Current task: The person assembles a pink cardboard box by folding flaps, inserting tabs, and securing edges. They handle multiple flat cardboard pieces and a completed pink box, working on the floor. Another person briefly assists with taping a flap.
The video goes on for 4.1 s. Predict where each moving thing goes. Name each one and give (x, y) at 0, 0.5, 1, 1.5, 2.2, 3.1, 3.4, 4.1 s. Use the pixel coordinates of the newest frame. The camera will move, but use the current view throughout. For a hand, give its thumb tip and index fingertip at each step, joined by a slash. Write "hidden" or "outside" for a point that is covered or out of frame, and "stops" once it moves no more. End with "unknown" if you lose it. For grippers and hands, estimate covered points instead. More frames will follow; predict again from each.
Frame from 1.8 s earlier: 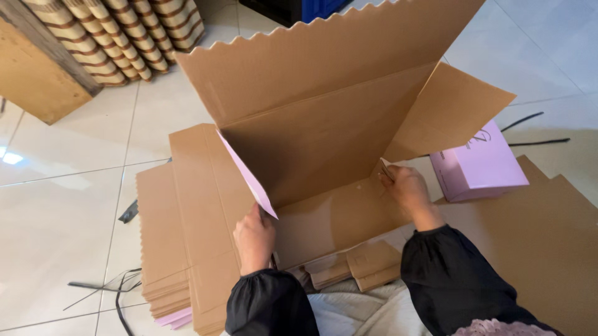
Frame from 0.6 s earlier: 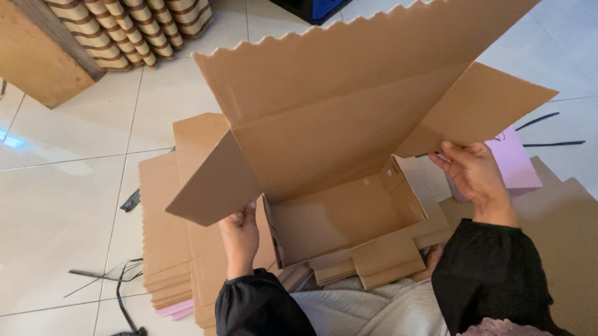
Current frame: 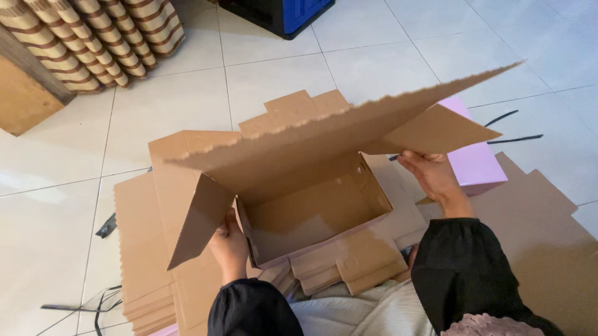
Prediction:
pink cardboard box with scalloped lid: (308, 187) (328, 216) (325, 200) (321, 184) (314, 183) (308, 179) stops
left hand: (231, 211)/(229, 208) (223, 212)/(222, 202) (236, 210)/(223, 195) (218, 205)/(227, 202) (261, 270)/(203, 199) (256, 226)/(230, 192) (264, 223)/(233, 192) (264, 215)/(235, 192)
right hand: (404, 152)/(404, 144) (384, 157)/(369, 148) (367, 187)/(359, 173) (377, 192)/(372, 172) (420, 158)/(418, 155) (385, 200)/(393, 199) (382, 206)/(389, 204) (380, 210)/(386, 204)

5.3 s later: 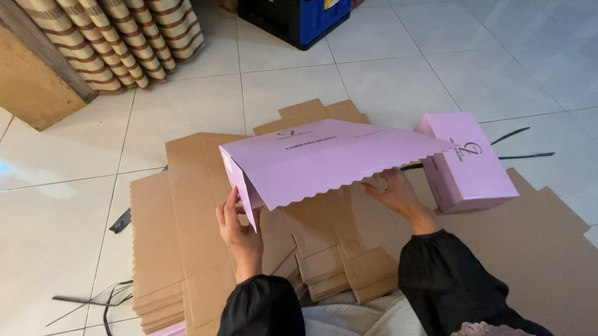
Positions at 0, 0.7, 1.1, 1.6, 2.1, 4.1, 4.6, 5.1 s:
pink cardboard box with scalloped lid: (313, 159) (308, 168) (316, 170) (316, 171) (319, 197) (332, 218) stops
left hand: (257, 208)/(234, 189) (257, 222)/(237, 203) (244, 222)/(236, 213) (266, 204)/(253, 186) (268, 220)/(225, 197) unknown
right hand: (361, 185)/(367, 173) (395, 151)/(393, 147) (439, 142)/(437, 150) (438, 152)/(415, 132) (420, 149)/(424, 140) (437, 163)/(462, 138) (440, 163)/(474, 130) (445, 163)/(468, 139)

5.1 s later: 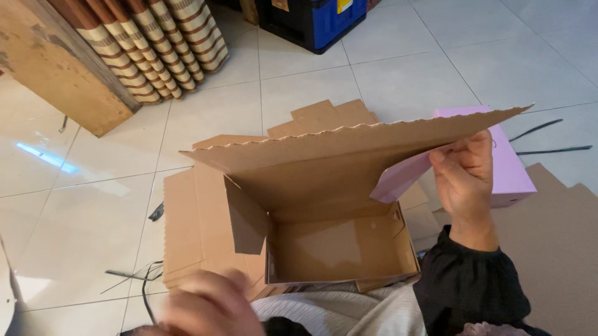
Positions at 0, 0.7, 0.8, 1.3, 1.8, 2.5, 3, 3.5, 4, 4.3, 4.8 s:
pink cardboard box with scalloped lid: (327, 205) (330, 214) (331, 215) (342, 215) (341, 221) (338, 218) (342, 233) (323, 251) (328, 262) (325, 257) (332, 254)
right hand: (437, 155)/(457, 131) (438, 150)/(439, 137) (439, 151)/(439, 143) (432, 146)/(427, 144) (442, 153)/(423, 162) (372, 169)/(375, 157) (373, 195)/(378, 188) (390, 258)/(389, 252) (384, 293)/(404, 285) (380, 290)/(407, 278) (409, 254)/(429, 247)

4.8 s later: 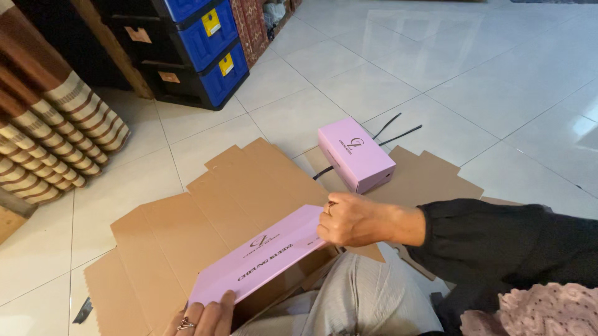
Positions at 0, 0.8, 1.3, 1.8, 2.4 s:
pink cardboard box with scalloped lid: (271, 266) (259, 265) (261, 240) (258, 226) (255, 226)
left hand: (218, 307)/(221, 287) (185, 295)/(168, 269) (181, 261)/(150, 229) (168, 250)/(158, 214) (209, 230)/(175, 205)
right hand: (327, 239)/(338, 227) (321, 225)/(332, 207) (299, 208)/(258, 177) (291, 211)/(237, 176) (272, 187)/(234, 162)

